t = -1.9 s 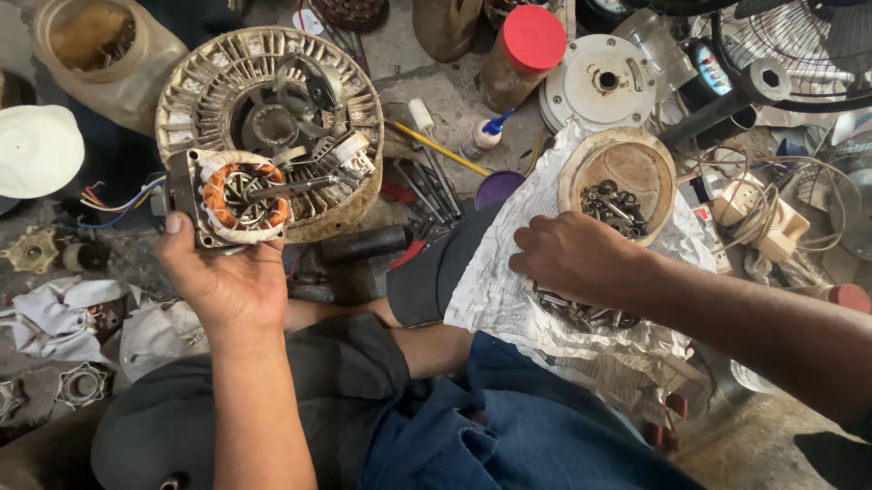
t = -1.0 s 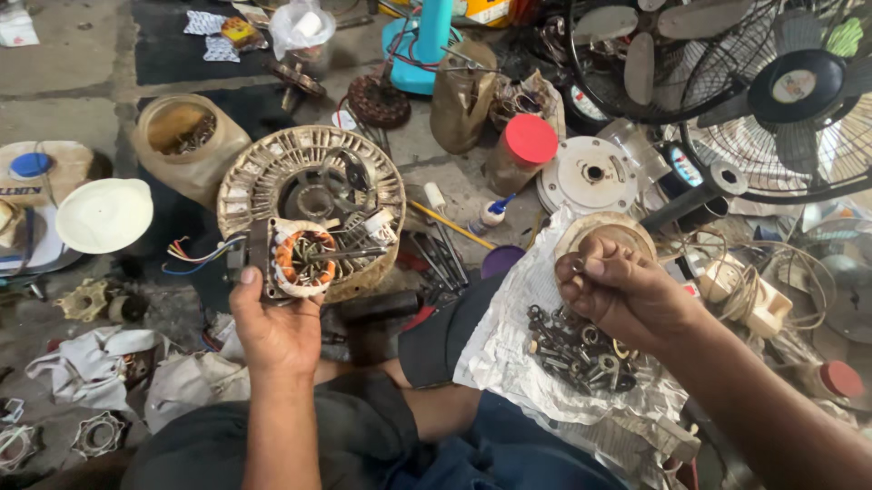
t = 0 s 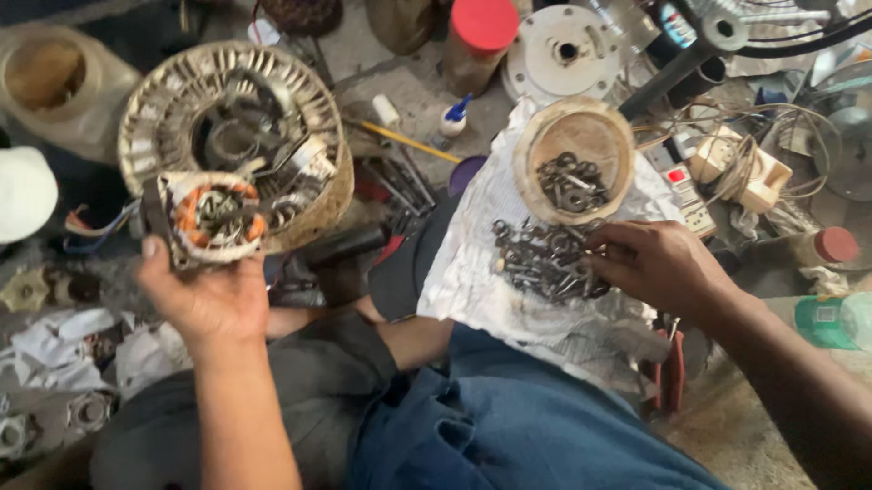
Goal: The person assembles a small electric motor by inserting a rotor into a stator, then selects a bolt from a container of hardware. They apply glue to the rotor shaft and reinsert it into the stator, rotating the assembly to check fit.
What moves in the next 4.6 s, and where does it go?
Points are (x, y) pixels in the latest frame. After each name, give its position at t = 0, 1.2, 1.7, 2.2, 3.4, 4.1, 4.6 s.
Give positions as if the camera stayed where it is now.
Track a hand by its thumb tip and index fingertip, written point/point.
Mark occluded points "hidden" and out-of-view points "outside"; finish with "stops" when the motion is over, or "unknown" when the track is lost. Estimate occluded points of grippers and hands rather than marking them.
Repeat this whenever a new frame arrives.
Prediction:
small electric motor with copper windings and shaft: (208, 218) (314, 263) (315, 268) (307, 270) (315, 277) (323, 283) (343, 271)
left hand: (147, 244)/(168, 193) (257, 271)/(268, 231) (262, 277)/(257, 242) (251, 281)/(247, 250) (261, 286)/(252, 251) (270, 291)/(253, 258) (293, 272)/(307, 235)
right hand: (590, 264)/(592, 243) (558, 214)/(552, 177) (555, 160)/(556, 137) (576, 189)/(569, 177) (546, 174)/(541, 163) (571, 152)/(572, 147) (567, 167)/(570, 159)

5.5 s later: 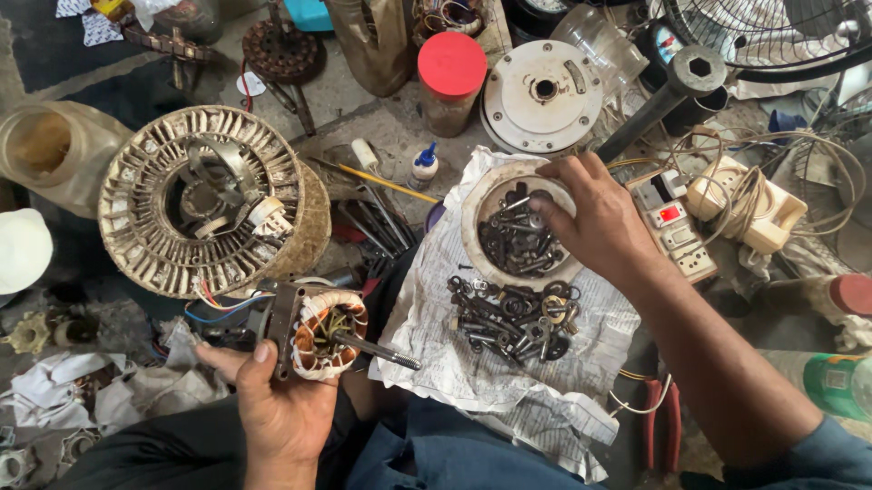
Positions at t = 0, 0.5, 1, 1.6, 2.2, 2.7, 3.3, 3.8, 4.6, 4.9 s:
right hand: (536, 206)/(548, 174) (531, 243)/(537, 169) (562, 194)/(561, 146) (538, 232)/(518, 165) (527, 254)/(526, 235) (548, 240)/(547, 232) (524, 263)/(518, 247) (540, 241)/(539, 227) (573, 218)/(578, 212) (554, 244)/(548, 226)

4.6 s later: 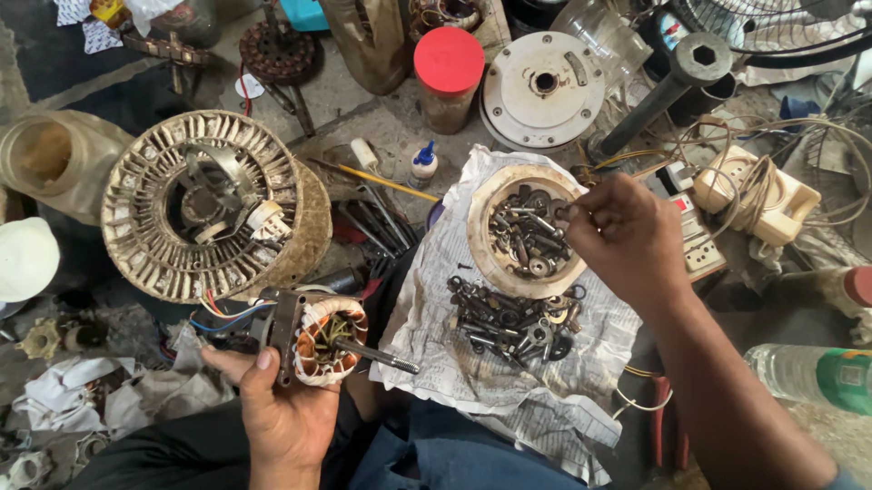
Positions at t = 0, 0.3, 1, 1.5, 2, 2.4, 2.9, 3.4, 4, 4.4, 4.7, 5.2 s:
left hand: (269, 350)/(279, 301) (273, 351)/(298, 301) (272, 353)/(291, 305) (269, 354)/(282, 305) (270, 352)/(291, 308) (271, 352)/(294, 307) (270, 351)/(298, 308) (272, 352)/(287, 307) (270, 350)/(274, 302) (269, 349)/(281, 302) (269, 352)/(290, 306) (271, 352)/(278, 304)
right hand: (573, 219)/(578, 212) (555, 245)/(549, 227) (519, 261)/(504, 238) (538, 244)/(538, 233) (563, 229)/(548, 214) (571, 226)/(551, 212) (563, 224)/(555, 223) (578, 211)/(560, 214) (601, 205)/(594, 208) (606, 205)/(597, 206) (588, 205)/(574, 194) (577, 206)/(582, 192)

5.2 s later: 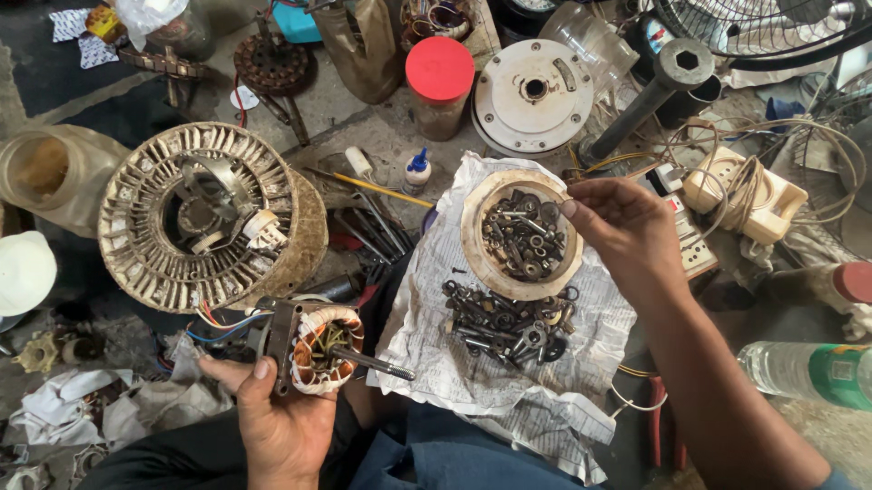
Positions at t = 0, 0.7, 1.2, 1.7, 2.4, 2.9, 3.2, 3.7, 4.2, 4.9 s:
round beige dish of bolts and washers: (523, 234) (518, 243) (519, 240) (514, 250) (515, 254) (516, 251) (520, 251) (520, 251) (524, 251) (518, 255)
left hand: (266, 362)/(273, 314) (270, 361)/(279, 313) (273, 362)/(275, 323) (267, 368)/(292, 320) (268, 370)/(286, 322) (268, 369)/(270, 322) (274, 369)/(287, 317) (273, 367)/(283, 314) (276, 363)/(301, 315) (264, 359)/(239, 307)
right hand: (567, 210)/(572, 195) (529, 216)/(527, 169) (534, 226)/(527, 181) (521, 285)/(532, 186) (540, 249)/(538, 199) (547, 221)/(549, 193) (555, 255)/(556, 220) (552, 270)/(558, 258) (549, 278)/(544, 265) (587, 229)/(584, 208)

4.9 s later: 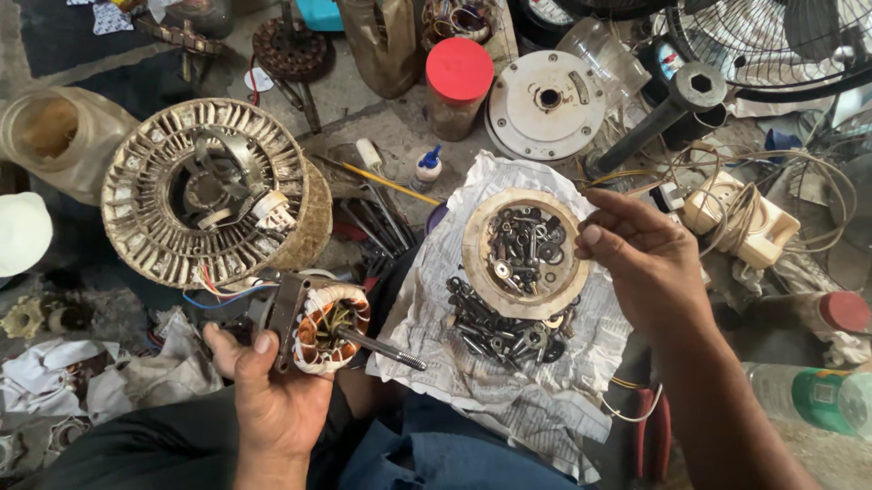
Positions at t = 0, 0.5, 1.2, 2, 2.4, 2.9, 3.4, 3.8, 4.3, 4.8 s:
small electric motor with copper windings and shaft: (323, 327) (329, 324) (330, 327) (328, 328) (325, 329) (325, 327) (325, 325) (337, 314) (328, 313) (306, 335)
round beige dish of bolts and washers: (526, 253) (526, 253) (525, 255) (521, 251) (523, 252) (522, 251) (527, 249) (539, 252) (545, 107) (473, 65)
left hand: (267, 337)/(242, 284) (270, 331)/(289, 281) (278, 336)/(296, 286) (278, 335)/(296, 288) (274, 337)/(284, 286) (276, 335)/(290, 285) (275, 330)/(275, 277) (282, 311)/(283, 265) (284, 321)/(282, 285) (255, 355)/(224, 302)
right hand: (595, 232)/(592, 211) (597, 232)/(601, 236) (527, 264)/(524, 188) (503, 255)/(528, 187) (530, 243)/(534, 190) (519, 267)/(533, 188) (562, 230)/(572, 180) (587, 226)/(596, 202) (590, 135)/(598, 103) (516, 70)/(516, 63)

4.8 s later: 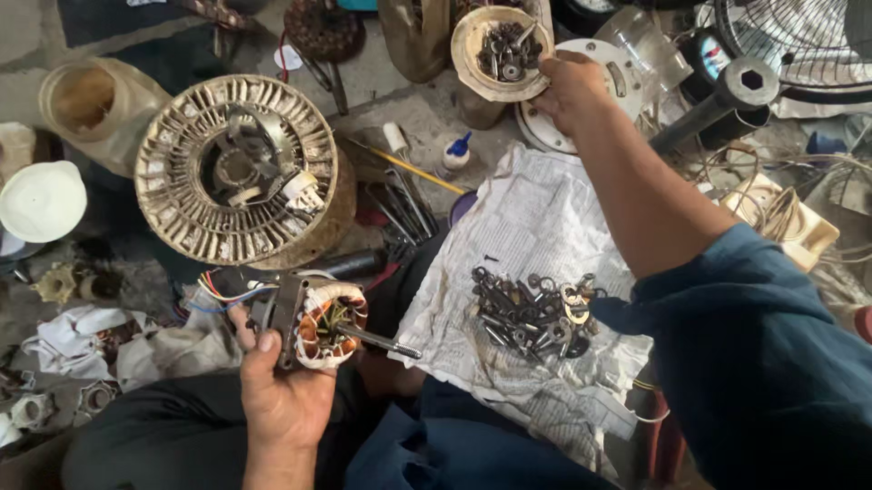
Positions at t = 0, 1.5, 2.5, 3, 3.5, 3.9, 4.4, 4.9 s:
small electric motor with copper windings and shaft: (323, 323) (331, 325) (347, 367) (164, 183) (199, 165) (200, 171) (184, 170) (184, 170)
crumpled paper sheet holding loose hardware: (529, 306) (546, 304) (548, 291) (544, 281) (551, 297) (552, 294) (558, 278) (528, 302)
left hand: (272, 340)/(242, 285) (281, 333)/(249, 276) (328, 367)/(301, 312) (138, 182)/(91, 159) (178, 147)/(110, 145) (183, 168)/(107, 174) (456, 288)/(444, 282) (448, 319)/(449, 307)
right hand: (545, 60)/(545, 53) (635, 232)/(631, 212) (651, 211)/(643, 196) (647, 209)/(649, 195) (655, 217)/(654, 198) (645, 207)/(654, 166) (633, 200)/(635, 160) (559, 210)/(543, 206)

